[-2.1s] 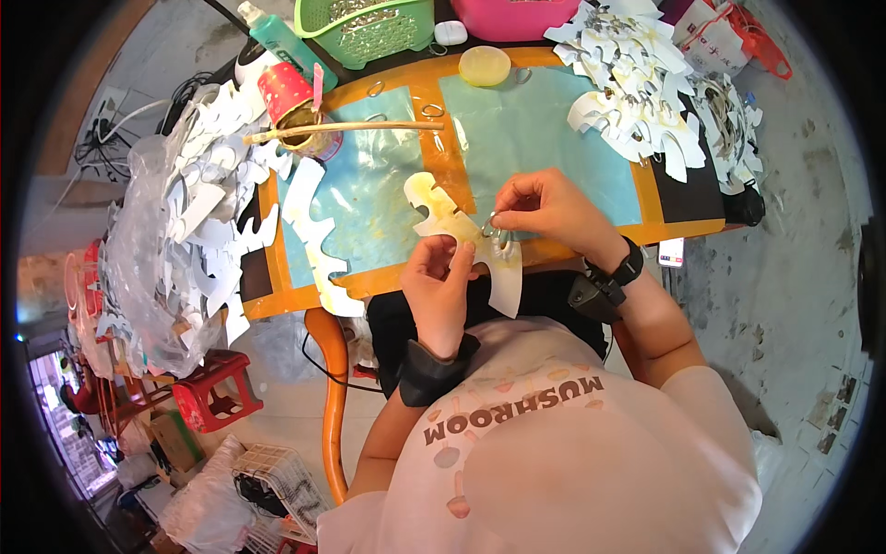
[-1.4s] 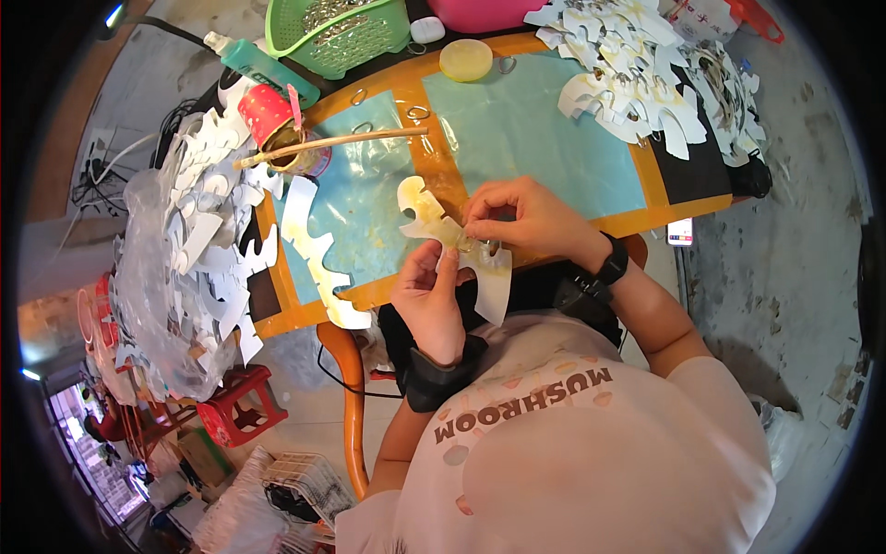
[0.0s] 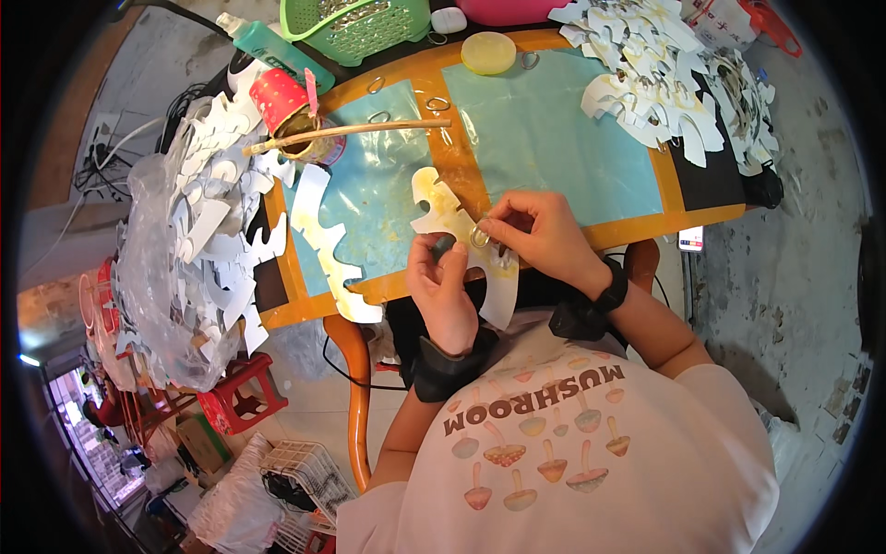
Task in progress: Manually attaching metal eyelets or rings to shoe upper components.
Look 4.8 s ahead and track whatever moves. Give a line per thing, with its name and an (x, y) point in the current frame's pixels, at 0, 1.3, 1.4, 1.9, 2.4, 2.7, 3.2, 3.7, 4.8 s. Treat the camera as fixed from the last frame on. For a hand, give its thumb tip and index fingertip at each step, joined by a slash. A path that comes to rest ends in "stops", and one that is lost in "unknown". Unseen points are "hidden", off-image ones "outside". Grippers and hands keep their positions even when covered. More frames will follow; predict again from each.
white notched shoe upper piece: (468, 233) (507, 228) (506, 234) (503, 227) (512, 226) stops
metal D-ring: (480, 235) (517, 223) (520, 226) (501, 203) stops
left hand: (459, 243)/(447, 232) (502, 242)/(450, 193) (489, 233)/(450, 193) (500, 230)/(485, 200) (501, 218)/(494, 192) (501, 225)/(507, 217) (502, 228)/(508, 218) (499, 231)/(507, 214) (502, 218)/(501, 213)
right hand: (486, 226)/(494, 229) (528, 224)/(534, 216) (530, 227)/(534, 222) (510, 209)/(512, 199) (523, 219)/(522, 210) (531, 217)/(528, 207) (517, 205)/(524, 200) (527, 203)/(532, 189) (531, 213)/(517, 184)

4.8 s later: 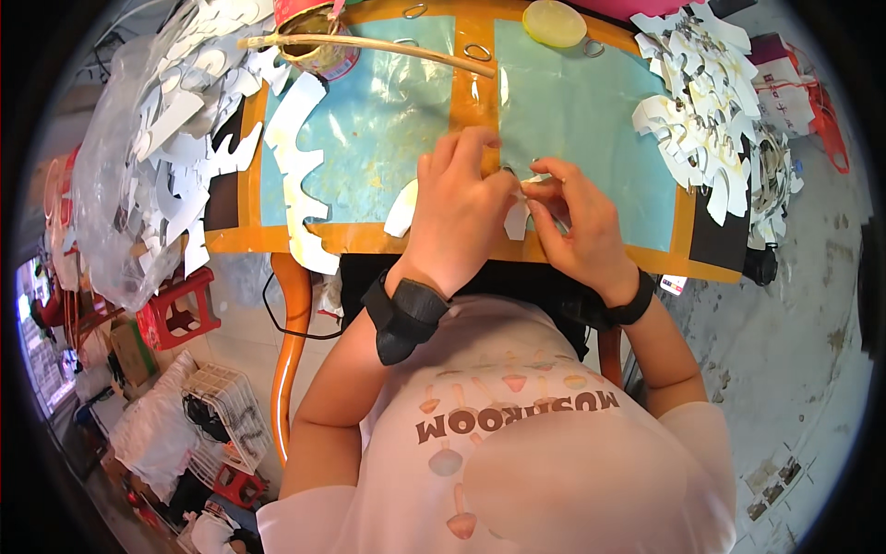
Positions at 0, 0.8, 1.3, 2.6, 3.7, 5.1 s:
white notched shoe upper piece: (516, 211) (509, 212) (508, 210) (503, 200) (495, 202) (514, 211)
left hand: (505, 198)/(506, 192) (482, 190)/(510, 162) (493, 181)/(515, 145) (485, 190)/(461, 163) (480, 235)/(480, 196) (489, 215)/(496, 186)
right hand: (538, 204)/(536, 168) (533, 220)/(520, 203) (532, 220)/(524, 202) (534, 225)/(514, 186) (528, 231)/(508, 195) (538, 213)/(530, 180)

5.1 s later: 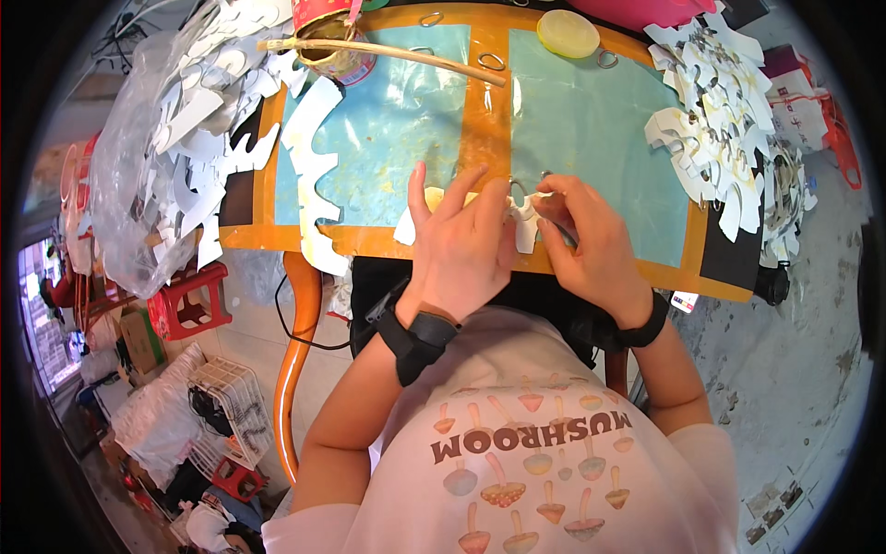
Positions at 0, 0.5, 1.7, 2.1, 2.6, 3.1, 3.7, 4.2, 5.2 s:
white notched shoe upper piece: (523, 222) (526, 218) (523, 222) (526, 226) (529, 221) (510, 226) (506, 248) (517, 282) (499, 315)
metal D-ring: (516, 191) (516, 190) (518, 191) (517, 194) (520, 198) (537, 216) (542, 269) (537, 296) (520, 344)
left hand: (500, 224)/(507, 196) (499, 219)/(510, 212) (493, 211)/(509, 204) (494, 231)/(509, 224) (488, 255)/(505, 229) (479, 256)/(512, 233) (512, 285)/(498, 271) (504, 320)/(493, 316) (492, 346)/(517, 332)
right hand: (548, 224)/(541, 190) (560, 202)/(547, 172) (547, 214)/(539, 205) (552, 236)/(541, 225) (573, 205)/(570, 183) (532, 229)/(530, 201) (518, 272)/(517, 258) (520, 306)/(523, 305) (572, 333)/(516, 291)

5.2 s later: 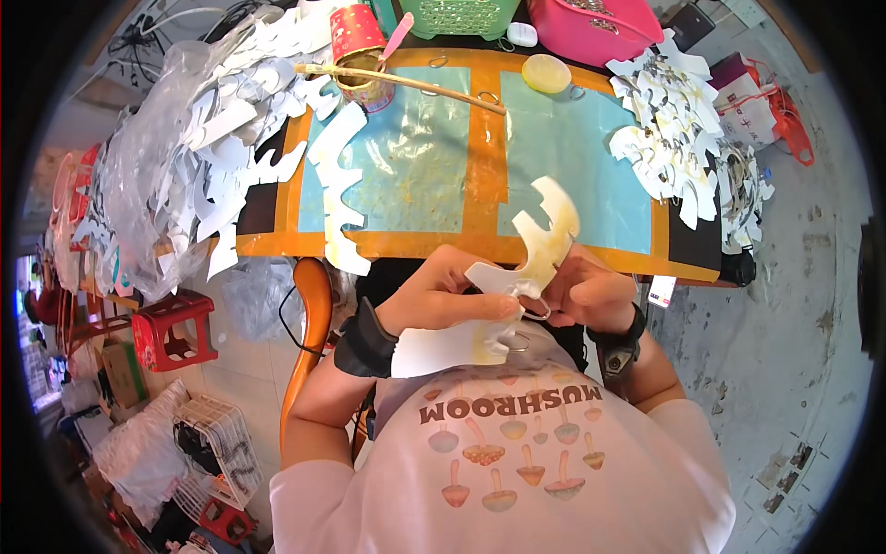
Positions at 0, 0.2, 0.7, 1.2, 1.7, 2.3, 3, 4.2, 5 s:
white notched shoe upper piece: (515, 285) (508, 293) (502, 279) (504, 271) (517, 270) (499, 249) (482, 244) (472, 231) (476, 221)
metal D-ring: (534, 307) (540, 316) (528, 285) (529, 268) (544, 259) (516, 239) (498, 231) hidden hidden
metal D-ring: (489, 100) (489, 100) (489, 100) (489, 100) (489, 100) (489, 100) (523, 196) (487, 206) (488, 202)
left hand: (513, 309)/(530, 300) (514, 322)/(523, 315) (504, 298)/(519, 282) (509, 291)/(516, 271) (492, 238)/(510, 236) (483, 235)/(459, 224) (466, 227)/(455, 210) (455, 215)/(450, 200) (470, 205)/(464, 212)
right hand: (575, 289)/(525, 267) (521, 295)/(520, 285) (542, 273)/(507, 281) (519, 281)/(523, 280) (535, 278)/(516, 267) (533, 121)/(530, 114) (533, 205)/(521, 197) (487, 221)/(490, 210) (494, 217)/(495, 208)

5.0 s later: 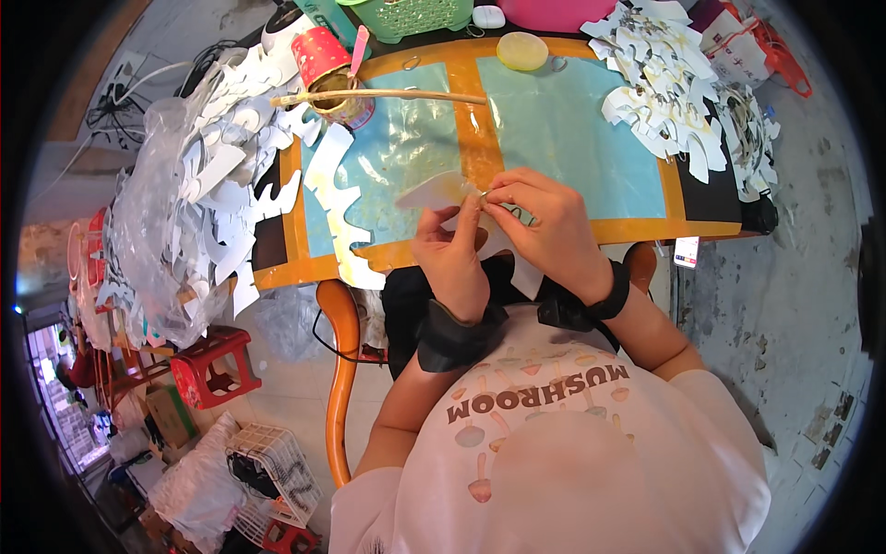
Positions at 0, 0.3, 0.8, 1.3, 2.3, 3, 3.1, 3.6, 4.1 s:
white notched shoe upper piece: (479, 216) (478, 216) (498, 204) (482, 206) (473, 211) (474, 213) (474, 213) (465, 233) (470, 229)
metal D-ring: (483, 197) (479, 200) (509, 189) (510, 188) (472, 193) (469, 193) (470, 194) (457, 215) (445, 205)
left hand: (471, 201)/(466, 209) (461, 204)/(454, 202) (488, 197)/(457, 177) (459, 200)/(456, 194) (443, 199)/(437, 191) (450, 201)/(434, 185) (457, 205)/(434, 186) (422, 255)/(389, 230) (463, 220)/(440, 180)
right hand: (496, 209)/(495, 200) (492, 209)/(493, 201) (519, 194)/(518, 181) (521, 182)/(512, 176) (483, 190)/(482, 185) (480, 196)/(477, 186) (481, 196)/(480, 188) (475, 211)/(471, 203) (472, 212)/(469, 205)

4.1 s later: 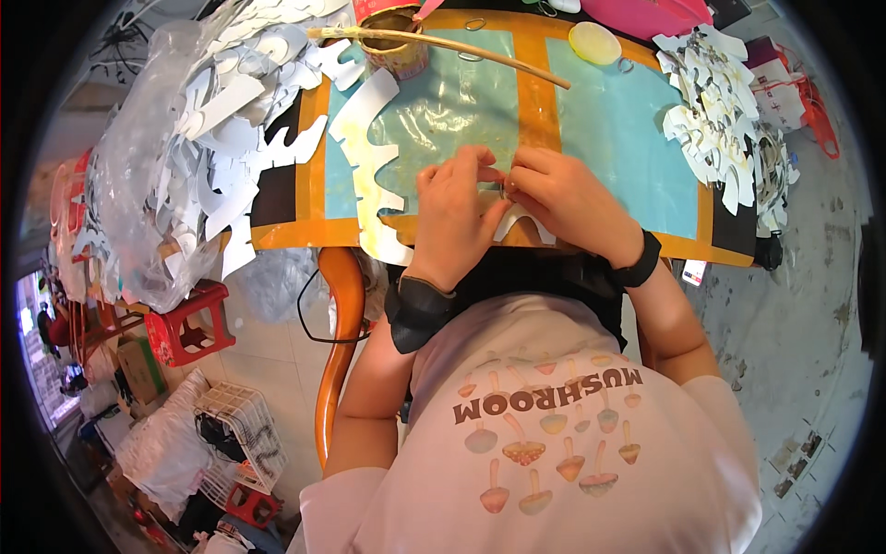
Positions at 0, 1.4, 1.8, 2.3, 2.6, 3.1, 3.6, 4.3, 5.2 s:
metal D-ring: (504, 186) (506, 199) (506, 196) (507, 195) (509, 198) (515, 200) (505, 196) hidden (497, 193)
left hand: (504, 203)/(491, 156) (496, 208)/(500, 181) (492, 217)/(507, 208) (495, 219)/(507, 209) (476, 202)/(484, 175) (498, 208)/(511, 179) (488, 221)/(493, 198) (497, 191)/(473, 144) (492, 204)/(486, 178)
right hand: (517, 197)/(516, 188) (536, 223)/(527, 202) (545, 219)/(530, 195) (545, 226)/(529, 187) (541, 220)/(531, 181) (523, 216)/(512, 186) (519, 212)/(508, 183) (516, 206)/(508, 187) (514, 202)/(505, 187)

